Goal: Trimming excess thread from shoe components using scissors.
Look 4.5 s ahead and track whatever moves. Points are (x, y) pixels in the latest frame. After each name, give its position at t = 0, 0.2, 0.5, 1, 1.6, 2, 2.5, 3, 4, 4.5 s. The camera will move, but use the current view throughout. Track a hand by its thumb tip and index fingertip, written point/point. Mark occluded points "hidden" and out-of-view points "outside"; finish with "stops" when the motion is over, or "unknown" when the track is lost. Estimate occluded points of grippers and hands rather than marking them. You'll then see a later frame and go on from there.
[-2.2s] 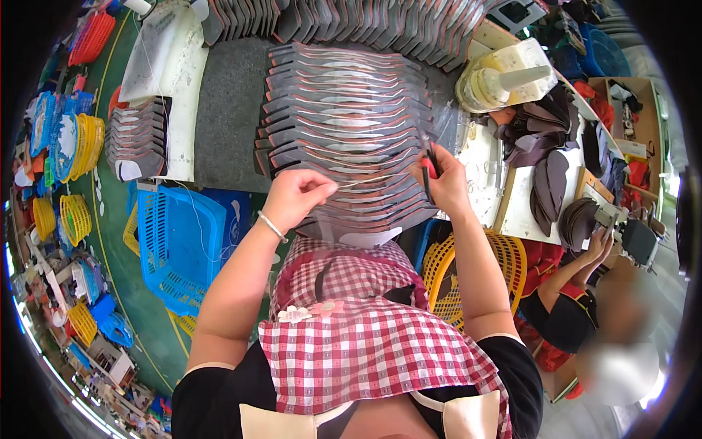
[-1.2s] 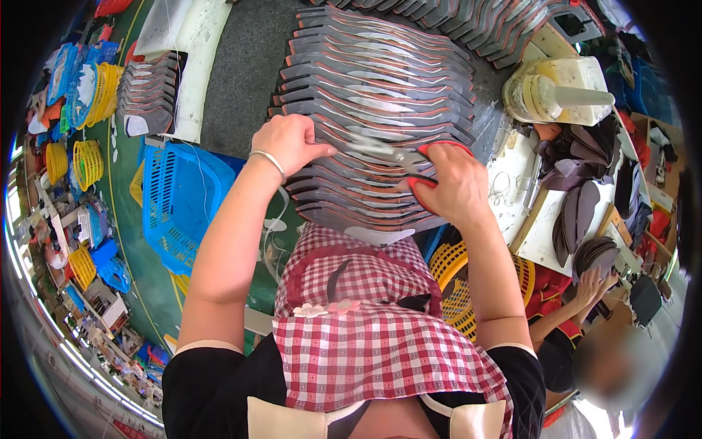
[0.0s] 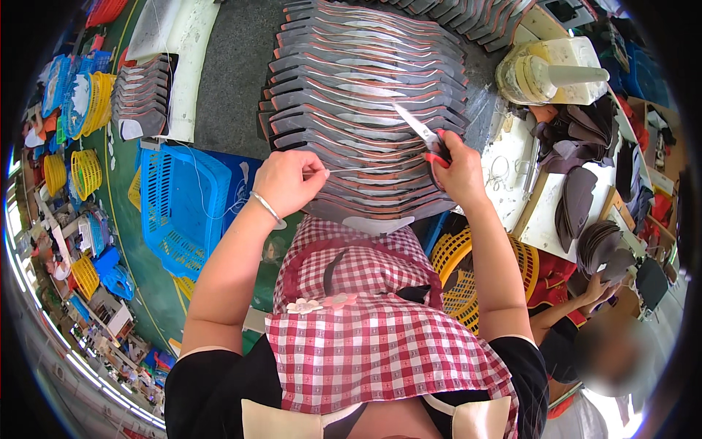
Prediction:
red-handled scissors: (430, 138) (431, 129) (397, 155) (378, 150) (422, 153) (418, 149) (367, 164) (425, 177) (373, 184) (398, 172)
white thread: (342, 169) (330, 156) (313, 147) (317, 155) (350, 185) (315, 159) (295, 159) (370, 199) (305, 171) (363, 210)
left hand: (326, 173)/(318, 173) (325, 158)/(309, 160) (316, 155)/(294, 153) (314, 165)/(310, 165) (328, 194)/(323, 194) (314, 161)/(296, 163) (296, 165)/(293, 165) (354, 208)/(350, 204) (307, 178)/(297, 175) (359, 210)/(356, 209)
right hand: (429, 156)/(440, 141) (431, 151)/(442, 133) (406, 174)/(417, 149) (381, 180)/(394, 161) (432, 172)/(438, 156) (433, 168)/(434, 147) (387, 177)/(394, 160) (432, 192)/(435, 174) (390, 198)/(398, 177) (382, 210)/(392, 194)

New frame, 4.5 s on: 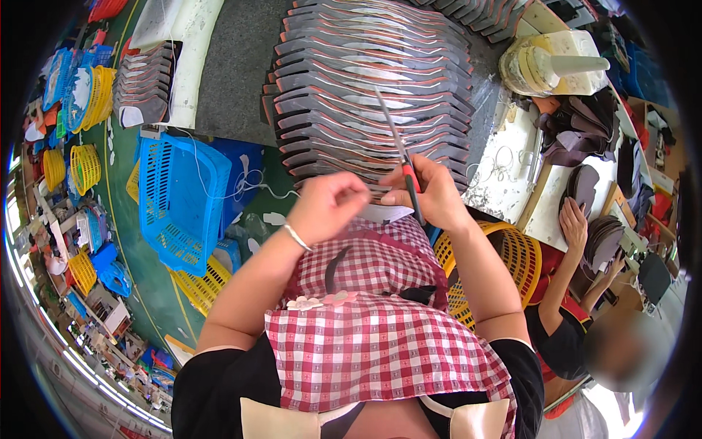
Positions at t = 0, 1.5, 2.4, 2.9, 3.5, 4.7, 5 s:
red-handled scissors: (404, 157) (371, 171) (427, 170) (389, 187) (380, 182) (412, 184) (362, 192)
white thread: (367, 195) (310, 167) (342, 193) (318, 178) (332, 189) (317, 178) (310, 186)
left hand: (364, 195)/(360, 194) (305, 168)/(303, 169) (335, 195)/(325, 199) (321, 180)/(307, 181) (324, 196)/(323, 196) (325, 181)/(304, 181) (313, 189)/(306, 188)
right hand: (387, 195)/(397, 180) (400, 172)/(401, 165) (432, 188)/(438, 173) (407, 199)/(415, 179) (389, 202)/(395, 182) (420, 200)/(433, 180) (390, 192)/(391, 187)

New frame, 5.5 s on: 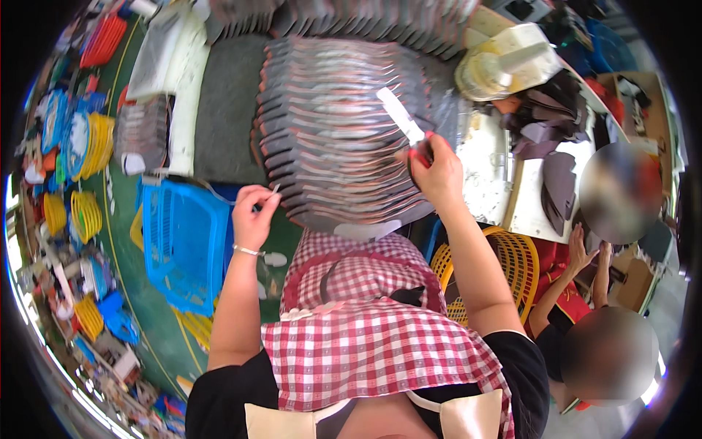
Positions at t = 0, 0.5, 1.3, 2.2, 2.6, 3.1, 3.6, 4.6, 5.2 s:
red-handled scissors: (415, 134) (423, 106) (395, 101) (174, 232) (211, 224) (311, 69) outside (421, 196) (462, 162)
long stack of gray shoe pieces: (342, 134) (330, 127) (313, 134) (171, 258) (201, 242) (198, 248) stops
short stack of gray shoe pieces: (241, 13) (241, 13) (241, 13) (241, 13) (241, 13) (241, 13) outside (308, 139) (358, 138)
white thread: (272, 192) hidden hidden (242, 191) (210, 161) (166, 115) (148, 42) (164, 115) (264, 119)
left hand: (274, 199)/(271, 198) (234, 149)/(240, 152) (241, 164)/(257, 163) (282, 262)/(278, 249) (269, 269)/(271, 262) (193, 139)/(196, 139) (182, 16)/(181, 17) (286, 147)/(283, 147) (326, 100)/(317, 99)
right hand: (400, 156)/(423, 151) (391, 109)/(416, 121) (365, 139)/(389, 117) (164, 253)/(172, 232) (206, 247)/(221, 232) (279, 89)/(300, 77) (236, 20)/outside (390, 196)/(409, 194) (418, 160)/(436, 160)

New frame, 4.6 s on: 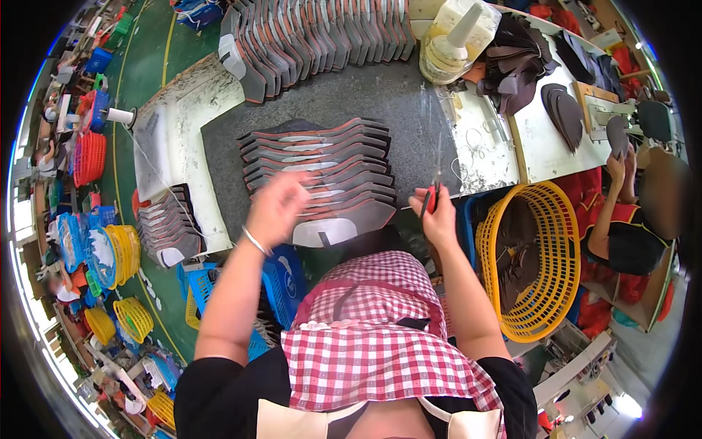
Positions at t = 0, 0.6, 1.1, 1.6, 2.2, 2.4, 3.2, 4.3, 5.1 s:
red-handled scissors: (435, 187) (456, 141) (401, 113) (373, 89) (366, 90) (365, 87) (333, 100) (349, 110) (384, 111)
short stack of gray shoe pieces: (320, 181) (361, 161) (352, 159) stops
white thread: (186, 209) (274, 179) (234, 173) (237, 184) (229, 171) (227, 167) (226, 178) (225, 141) (247, 193)
left hand: (304, 196)/(301, 196) (319, 141)/(311, 144) (326, 116)/(329, 121) (330, 137)/(330, 138) (301, 131)/(293, 137) (303, 133)/(290, 137) (305, 127)/(307, 130) (297, 141)/(284, 147) (397, 222)/(397, 228)
right hand: (409, 199)/(425, 190) (418, 157)/(434, 150) (386, 132)/(394, 126) (365, 116)/(372, 106) (374, 104)/(375, 88) (371, 100)/(372, 83) (335, 120)/(343, 111) (361, 118)/(363, 99) (372, 130)/(383, 132)

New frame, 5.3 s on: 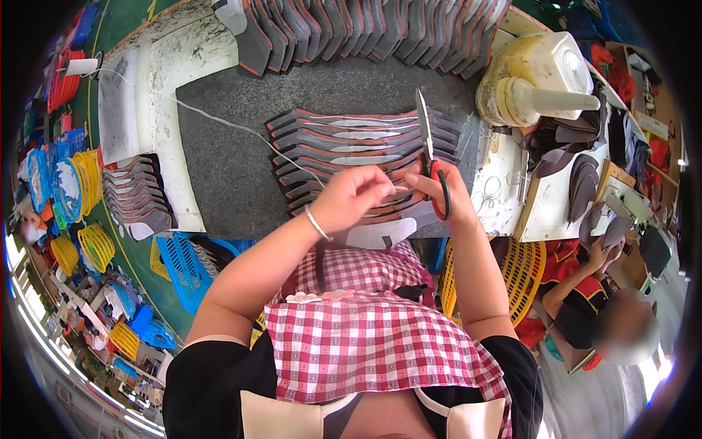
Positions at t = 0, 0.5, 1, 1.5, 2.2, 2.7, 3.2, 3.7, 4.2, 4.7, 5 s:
red-handled scissors: (428, 148) (435, 122) (408, 111) (355, 138) (406, 152) (395, 161) (397, 162) (395, 153) (340, 133) stops
white thread: (250, 132) (240, 135) (213, 129) (203, 123) (221, 150) (206, 134) (200, 131) (203, 139) (195, 134) stops
left hand: (388, 195)/(389, 198) (354, 167)/(350, 168) (314, 144)/(303, 147) (292, 143)/(280, 143) (332, 171)/(326, 172) (309, 152)/(299, 141) (299, 138)/(292, 134) (304, 135)/(287, 135) (283, 139)/(278, 138) (280, 137)/(276, 137) (279, 144)/(275, 144)
right hand: (407, 175)/(409, 174) (417, 144)/(425, 134) (412, 128)/(422, 116) (369, 152)/(377, 130) (399, 173)/(420, 158) (404, 179)/(418, 165) (403, 179)/(417, 166) (398, 172)/(416, 156) (363, 137)/(369, 127) (364, 138)/(371, 121) (364, 139)/(375, 128)

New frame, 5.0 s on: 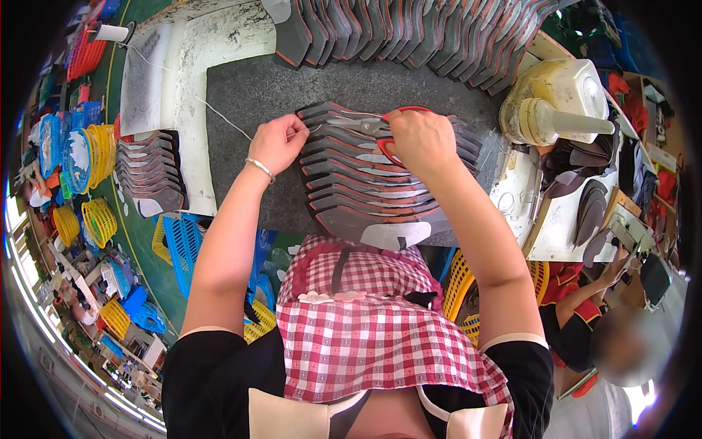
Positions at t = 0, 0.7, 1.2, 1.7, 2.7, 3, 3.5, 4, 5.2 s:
red-handled scissors: (370, 127) (436, 164) (438, 129) (432, 127) (371, 113) (356, 103) (431, 186) (478, 251) (428, 233)
white thread: (222, 116) (270, 138) (252, 126) (237, 111) (220, 98) (238, 94) (268, 164) (243, 275) (409, 260)
left hand: (305, 135)/(300, 135) (392, 193)/(391, 194) (356, 165)/(353, 165) (333, 146)/(321, 149) (313, 134)/(310, 133) (326, 140)/(326, 134) (141, 85)/(138, 83) (304, 330)/(307, 325) (403, 284)/(413, 219)
right hand: (391, 140)/(402, 131) (414, 188)/(416, 184) (435, 149)/(444, 139) (434, 144)/(443, 133) (370, 141)/(381, 121) (347, 124)/(354, 108) (481, 301)/(482, 300) (474, 263)/(477, 256) (418, 240)/(420, 222)

